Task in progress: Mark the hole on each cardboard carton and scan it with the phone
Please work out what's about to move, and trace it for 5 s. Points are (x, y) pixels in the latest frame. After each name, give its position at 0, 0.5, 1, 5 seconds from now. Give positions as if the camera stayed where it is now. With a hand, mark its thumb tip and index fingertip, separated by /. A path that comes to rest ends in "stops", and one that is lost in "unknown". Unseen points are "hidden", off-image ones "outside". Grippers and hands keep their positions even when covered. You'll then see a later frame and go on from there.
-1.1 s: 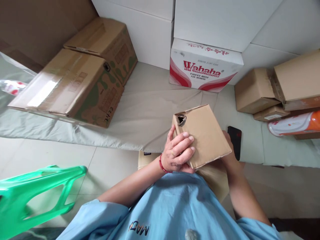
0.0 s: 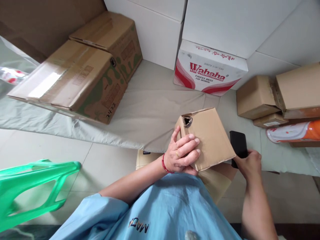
cube-shaped brown carton with corner hole: (206, 139) (218, 126) (220, 130) (86, 18)
left hand: (202, 175)/(201, 156) (197, 170)/(197, 156) (195, 169)/(196, 159) (147, 131)/(142, 120)
right hand: (231, 151)/(245, 149) (197, 161)/(223, 136) (193, 160)/(221, 135) unknown

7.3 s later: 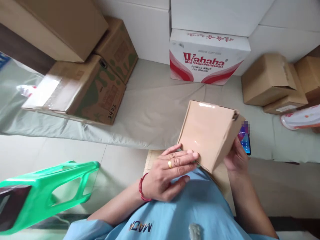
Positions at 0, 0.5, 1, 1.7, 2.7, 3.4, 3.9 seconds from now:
flat rectangular brown carton: (210, 135) (197, 117) (192, 125) (197, 130) (193, 121) (196, 130) (195, 117)
left hand: (186, 178)/(200, 164) (160, 138)/(160, 125) (159, 135)/(164, 133) (160, 130)/(162, 118) (163, 99)/(174, 109) (163, 124)/(159, 123) (167, 139)/(163, 127)

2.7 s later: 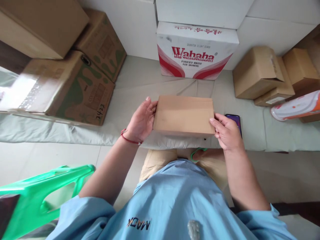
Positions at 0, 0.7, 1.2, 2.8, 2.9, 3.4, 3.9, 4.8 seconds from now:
flat rectangular brown carton: (184, 117) (187, 125) (186, 113) (185, 125) (186, 125) (182, 125) stops
white and black marker pen: hidden hidden hidden hidden (248, 72) (174, 95) stops
left hand: (150, 95)/(164, 106) (150, 121)/(147, 120) (157, 136)/(152, 125) (179, 142)/(185, 138) (179, 142)/(185, 138) (176, 139)/(179, 134) (165, 139)/(170, 124) (165, 139)/(170, 125)
right hand: (209, 118)/(206, 115) (225, 126)/(208, 127) (209, 138)/(211, 127) unknown

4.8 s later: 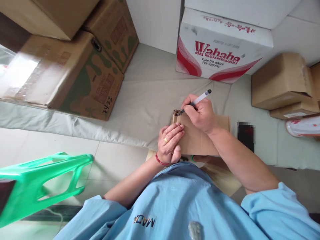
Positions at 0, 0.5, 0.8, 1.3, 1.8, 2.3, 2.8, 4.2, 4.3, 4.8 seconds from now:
flat rectangular brown carton: (200, 135) (200, 135) (200, 135) (200, 136) (200, 136) (201, 136) (202, 134) (208, 133) (208, 133) (217, 132)
black smartphone: (246, 137) (246, 137) (246, 137) (246, 137) (246, 137) (246, 137) (246, 137) (251, 144) (251, 144) (220, 139)
white and black marker pen: (197, 101) (197, 99) (197, 99) (194, 104) (195, 102) (193, 104) (255, 99) (236, 126) stops
left hand: (180, 147)/(187, 132) (180, 147)/(187, 132) (180, 147)/(186, 132) (179, 147)/(187, 132) (179, 147)/(186, 132) (180, 147)/(187, 132) (179, 146)/(186, 132) (182, 153)/(179, 127) stops
right hand: (185, 107)/(185, 112) (187, 105)/(187, 111) (187, 104)/(188, 110) (182, 109)/(181, 114) (182, 108)/(180, 112) (180, 110)/(180, 114) (241, 96)/(236, 92) unknown

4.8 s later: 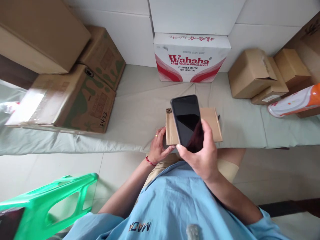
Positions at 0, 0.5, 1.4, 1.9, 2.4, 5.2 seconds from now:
flat rectangular brown carton: (202, 125) (199, 124) (199, 124) (197, 128) (195, 129) (22, 81)
black smartphone: (188, 124) (177, 127) (176, 126) (245, 120) (241, 130) (239, 132)
left hand: (174, 146)/(168, 128) (172, 144)/(168, 128) (173, 145)/(169, 129) (173, 147)/(169, 128) (153, 128)/(164, 124) unknown
right hand: (180, 143)/(200, 119) (166, 143)/(189, 121) (166, 144)/(189, 121) (227, 131)/(253, 124) (229, 135)/(246, 132) (246, 73)/(271, 72)

